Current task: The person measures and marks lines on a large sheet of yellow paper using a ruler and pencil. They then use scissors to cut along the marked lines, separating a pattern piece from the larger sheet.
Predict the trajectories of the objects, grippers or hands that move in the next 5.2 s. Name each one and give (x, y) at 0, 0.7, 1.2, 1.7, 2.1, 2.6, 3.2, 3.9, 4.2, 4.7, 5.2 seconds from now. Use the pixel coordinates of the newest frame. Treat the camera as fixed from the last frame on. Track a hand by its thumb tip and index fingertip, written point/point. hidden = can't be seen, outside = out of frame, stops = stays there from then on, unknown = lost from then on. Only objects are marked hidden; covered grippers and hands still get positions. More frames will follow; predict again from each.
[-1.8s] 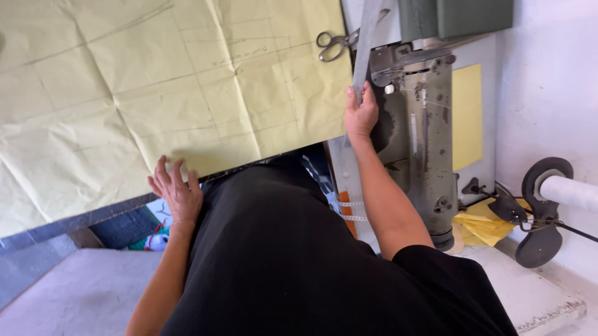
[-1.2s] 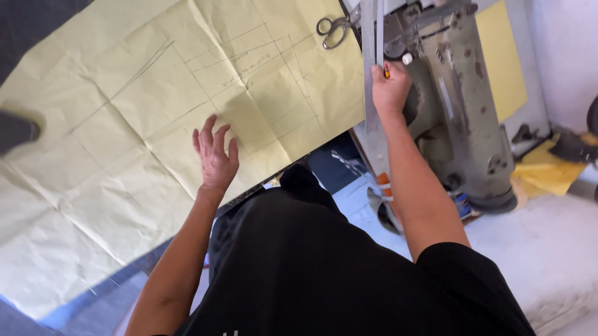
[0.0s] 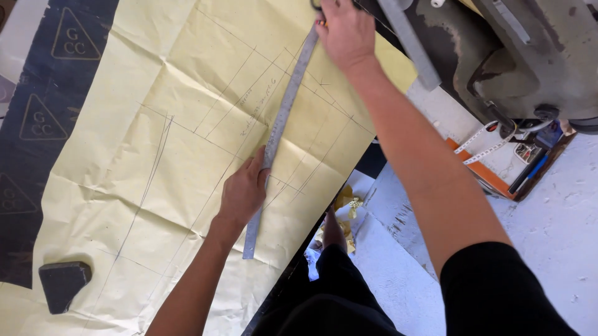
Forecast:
curved metal ruler: (278, 135) (292, 129) (297, 122) (263, 153) stops
orange pencil: hidden (350, 149) (359, 155) (383, 180) (403, 200) (428, 227) (416, 204) (361, 152) (334, 126) (331, 124) (341, 140)
yellow and white measuring tape: (478, 145) (478, 145) (478, 145) (478, 145) (462, 159) (476, 228) (468, 211) (399, 175) (393, 174) (357, 200) (353, 202)
left hand: (267, 171)/(262, 148) (282, 165)/(298, 123) (294, 164)/(300, 125) (265, 184)/(260, 167) (351, 236)/(352, 222) (336, 172)/(356, 157) (272, 165)/(296, 145) (310, 127)/(313, 133) (310, 124)/(313, 131) (291, 183)/(294, 189) (290, 180)/(290, 190)
right hand: (321, 19)/(328, 5) (377, 130)/(342, 134) (361, 136)/(345, 142) (459, 164)/(457, 158) (405, 161)/(406, 163) (409, 216)/(403, 220) (403, 205)/(397, 198) (340, 128)/(328, 109) (334, 125)/(319, 102) (335, 124)/(317, 100) (337, 129)/(321, 143)

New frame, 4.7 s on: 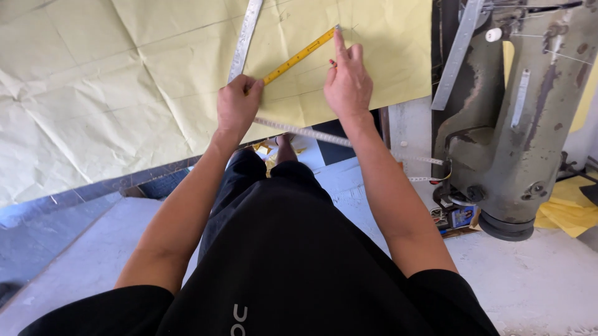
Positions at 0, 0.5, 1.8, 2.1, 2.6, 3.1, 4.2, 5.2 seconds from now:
curved metal ruler: (245, 37) (245, 37) (245, 37) (245, 37) (245, 37) (245, 37) (255, 36) (297, 11)
orange pencil: (333, 63) (328, 74) hidden hidden (379, 98) (371, 65) (441, 193) (439, 202)
yellow and white measuring tape: (299, 131) (304, 129) (315, 190) (322, 191) (309, 127) (305, 122) (362, 165) (412, 185)
left hand: (260, 82)/(259, 91) (261, 83)/(255, 91) (275, 135)/(277, 138) (298, 165)/(293, 159) (301, 102)/(298, 96) (294, 96)/(293, 86) (251, 130)/(245, 114) (307, 132)/(287, 133)
right hand: (335, 68)/(339, 30) (333, 57)/(311, 64) (332, 210)/(332, 223) (345, 217)/(344, 230) (393, 80)/(361, 94) (356, 59)/(350, 59) (432, 181)/(427, 173) (439, 196)/(437, 196)

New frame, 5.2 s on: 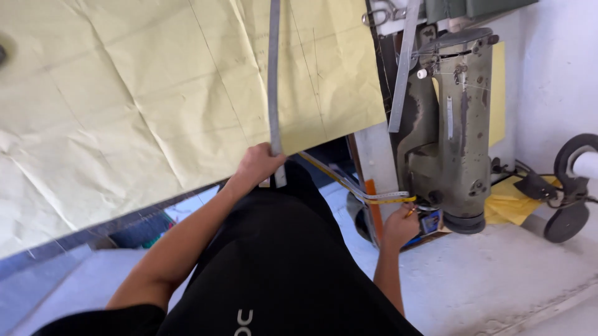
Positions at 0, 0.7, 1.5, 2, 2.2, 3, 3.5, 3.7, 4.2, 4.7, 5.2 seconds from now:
curved metal ruler: (273, 65) (305, 66) (300, 48) (299, 49) (300, 54) (303, 58) (309, 74) (300, 78) (407, 58) (406, 103) (406, 103)
orange pencil: (409, 213) (354, 172) (332, 62) (307, 27) (314, 28) (321, 78) hidden hidden hidden hidden (403, 161)
left hand: (288, 161)/(270, 164) (314, 87)/(296, 42) (316, 89)/(296, 42) (315, 90)/(297, 42) (314, 88)/(296, 43) (316, 87)/(296, 40) (317, 93)/(299, 44) (312, 104)/(297, 61) (183, 194)/(167, 176) (202, 199)/(185, 185) (195, 184)/(187, 167)
right hand: (408, 207)/(406, 208) (345, 165)/(347, 169) (328, 52)/(323, 51) (301, 18)/(297, 15) (301, 18)/(300, 24) (316, 64)/(313, 66) (354, 149)/(358, 158) (331, 175)/(340, 173) (388, 122)/(397, 124) (364, 159)/(363, 152) (368, 187)/(374, 176)

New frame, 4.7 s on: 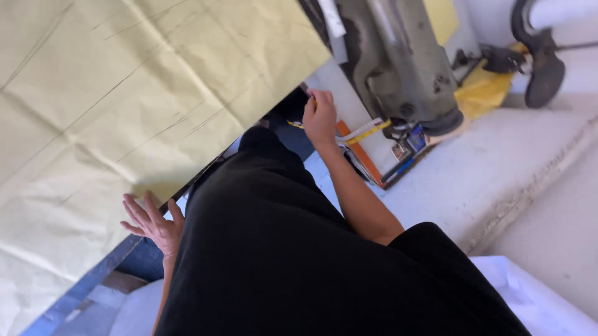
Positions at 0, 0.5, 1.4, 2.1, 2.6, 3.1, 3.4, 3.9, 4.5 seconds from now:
curved metal ruler: (329, 11) (329, 11) (329, 11) (329, 11) (329, 11) (329, 11) (329, 11) outside (163, 28)
left hand: (171, 201)/(147, 193) (155, 188)/(139, 175) (191, 223)/(172, 224) (217, 215)/(204, 214) (191, 202)/(189, 196) (147, 197)/(145, 192) (127, 201)/(122, 196) (120, 203)/(122, 195) (108, 119)/(92, 108)
right hand: (312, 99)/(309, 92) (328, 125)/(330, 113) outside outside (348, 53)/(350, 40) (358, 81)/(360, 82) (349, 73)/(353, 69) (324, 18)/(331, 10) (273, 142)/(277, 133)

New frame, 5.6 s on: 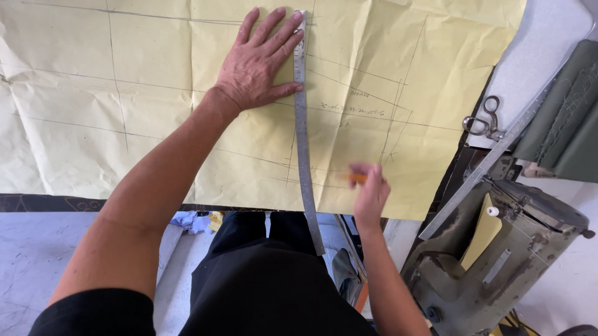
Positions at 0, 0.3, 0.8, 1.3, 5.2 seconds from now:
curved metal ruler: (302, 135) (302, 126) (294, 123) (295, 124) hidden
orange pencil: (357, 177) (334, 61) (321, 28) (308, 77) (384, 26)
right hand: (375, 165)/(350, 166) (336, 63)/(329, 54) (315, 29)/(311, 24) (317, 59)/(310, 85) (371, 40)/(366, 53)

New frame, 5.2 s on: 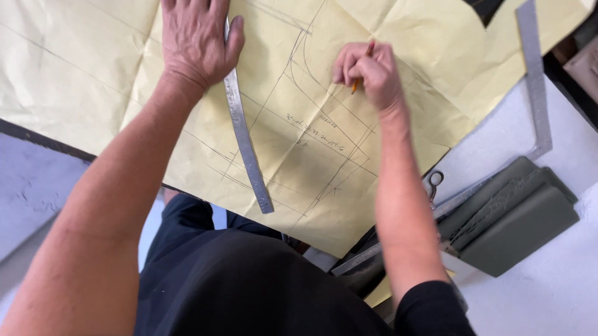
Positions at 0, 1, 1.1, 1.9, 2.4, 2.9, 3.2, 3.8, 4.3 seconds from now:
curved metal ruler: hidden (280, 111) (279, 118) (428, 244) (370, 263) stops
orange pencil: (361, 70) (208, 232) hidden hidden hidden (350, 309) (350, 309) hidden hidden
metal tailor scissors: (433, 191) (433, 191) (433, 191) (433, 191) (433, 191) (433, 191) (433, 191) (433, 191) (436, 212)
right hand: (349, 76)/(340, 86) (204, 218)/(220, 217) (197, 207)/(209, 206) (343, 269)/(348, 267) (354, 269)/(368, 282) (232, 283)/(241, 280) (279, 270)/(287, 266) (409, 181)/(437, 184) (422, 200)/(445, 203)

